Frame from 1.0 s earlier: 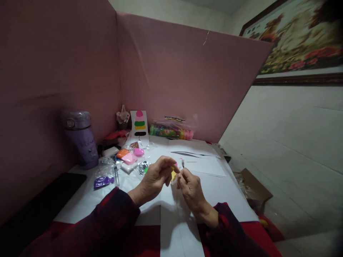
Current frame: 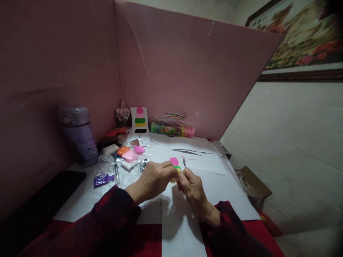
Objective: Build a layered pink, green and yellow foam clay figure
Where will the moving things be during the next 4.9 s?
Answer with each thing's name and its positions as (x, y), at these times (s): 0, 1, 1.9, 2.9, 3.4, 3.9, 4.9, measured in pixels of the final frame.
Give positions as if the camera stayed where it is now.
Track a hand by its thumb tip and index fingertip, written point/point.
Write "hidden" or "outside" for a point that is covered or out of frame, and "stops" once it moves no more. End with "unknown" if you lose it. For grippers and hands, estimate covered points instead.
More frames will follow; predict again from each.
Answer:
yellow clay packet: (177, 173) (178, 172) (176, 174) (176, 182) (175, 185) (174, 179) (164, 168)
small yellow clay piece: hidden hidden hidden (192, 176) (191, 177) (193, 174) (195, 170)
left hand: (173, 172)/(174, 176) (178, 179)/(176, 182) (175, 165)/(177, 167) (177, 170)/(175, 172) (178, 171)/(176, 174) (178, 167)/(173, 168) (166, 154)/(165, 158)
right hand: (180, 173)/(181, 185) (181, 173)/(183, 184) (191, 167)/(191, 174) (180, 171)/(182, 175) (180, 172)/(182, 178) (181, 168)/(183, 172) (187, 162)/(186, 159)

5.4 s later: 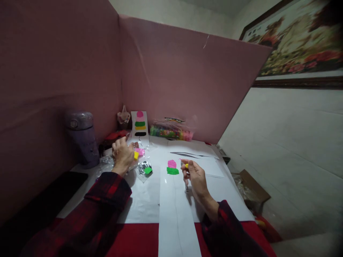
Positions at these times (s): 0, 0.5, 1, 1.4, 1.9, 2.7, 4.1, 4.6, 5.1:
small yellow clay piece: (186, 166) (184, 169) (174, 170) (175, 170) (175, 171) stops
left hand: (131, 143)/(128, 139) (178, 170)/(183, 167) (174, 167)/(173, 178) (176, 167)/(175, 176) (176, 169)/(174, 178) (174, 168)/(172, 179) (176, 171)/(173, 178) stops
right hand: (188, 160)/(181, 162) (185, 162)/(179, 165) (179, 168)/(177, 165) (176, 172)/(172, 168) (174, 175)/(172, 171) (174, 174)/(172, 173) (175, 174)/(172, 170) (175, 175)/(174, 174) (174, 176)/(174, 173)

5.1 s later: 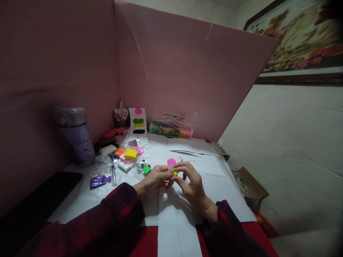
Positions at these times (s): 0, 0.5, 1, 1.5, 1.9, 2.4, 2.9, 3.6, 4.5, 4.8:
left hand: (176, 170)/(173, 178) (176, 169)/(173, 175) (176, 171)/(173, 178) (177, 171)/(174, 176) (176, 171)/(174, 176) (176, 169)/(175, 175) (176, 169)/(175, 175) (175, 171)/(174, 176) (164, 168)/(168, 168) (165, 169)/(168, 169)

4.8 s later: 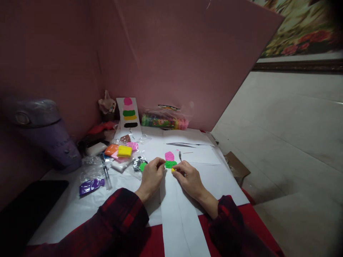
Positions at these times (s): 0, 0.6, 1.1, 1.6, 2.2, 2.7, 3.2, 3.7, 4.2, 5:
metal sculpting tool: (181, 158) (181, 158) (181, 158) (181, 158) (181, 158) (184, 165) (186, 163) (170, 163) (155, 157) (158, 160)
left hand: (163, 165)/(166, 164) (162, 165)/(166, 165) (163, 165)/(166, 165) (163, 166)/(166, 165) (163, 166)/(167, 166) (164, 163)/(166, 166) (162, 162)/(165, 162) (170, 164)/(169, 170) (164, 156)/(160, 159) (167, 160)/(163, 163)
right hand: (174, 172)/(172, 171) (179, 177)/(172, 167) (173, 181)/(169, 171) (170, 182)/(169, 172) (169, 182)/(169, 174) (185, 168)/(185, 165) (190, 168)/(186, 167) (187, 165)/(187, 158) (183, 154)/(179, 158) (178, 156)/(176, 162)

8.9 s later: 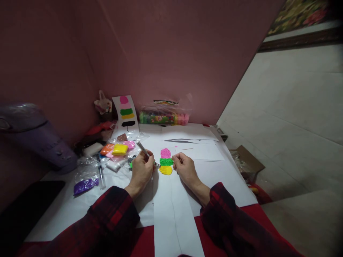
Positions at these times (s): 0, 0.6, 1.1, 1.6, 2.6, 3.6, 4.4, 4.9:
metal sculpting tool: (147, 154) (149, 156) (150, 156) (147, 155) (147, 161) (148, 162) (148, 162) (145, 161)
left hand: (154, 156)/(153, 156) (158, 155)/(156, 156) (159, 156)/(157, 157) (154, 157)/(153, 157) (156, 160)/(154, 161) (156, 162)/(155, 163) (155, 162)/(154, 161) (152, 162)/(151, 160)

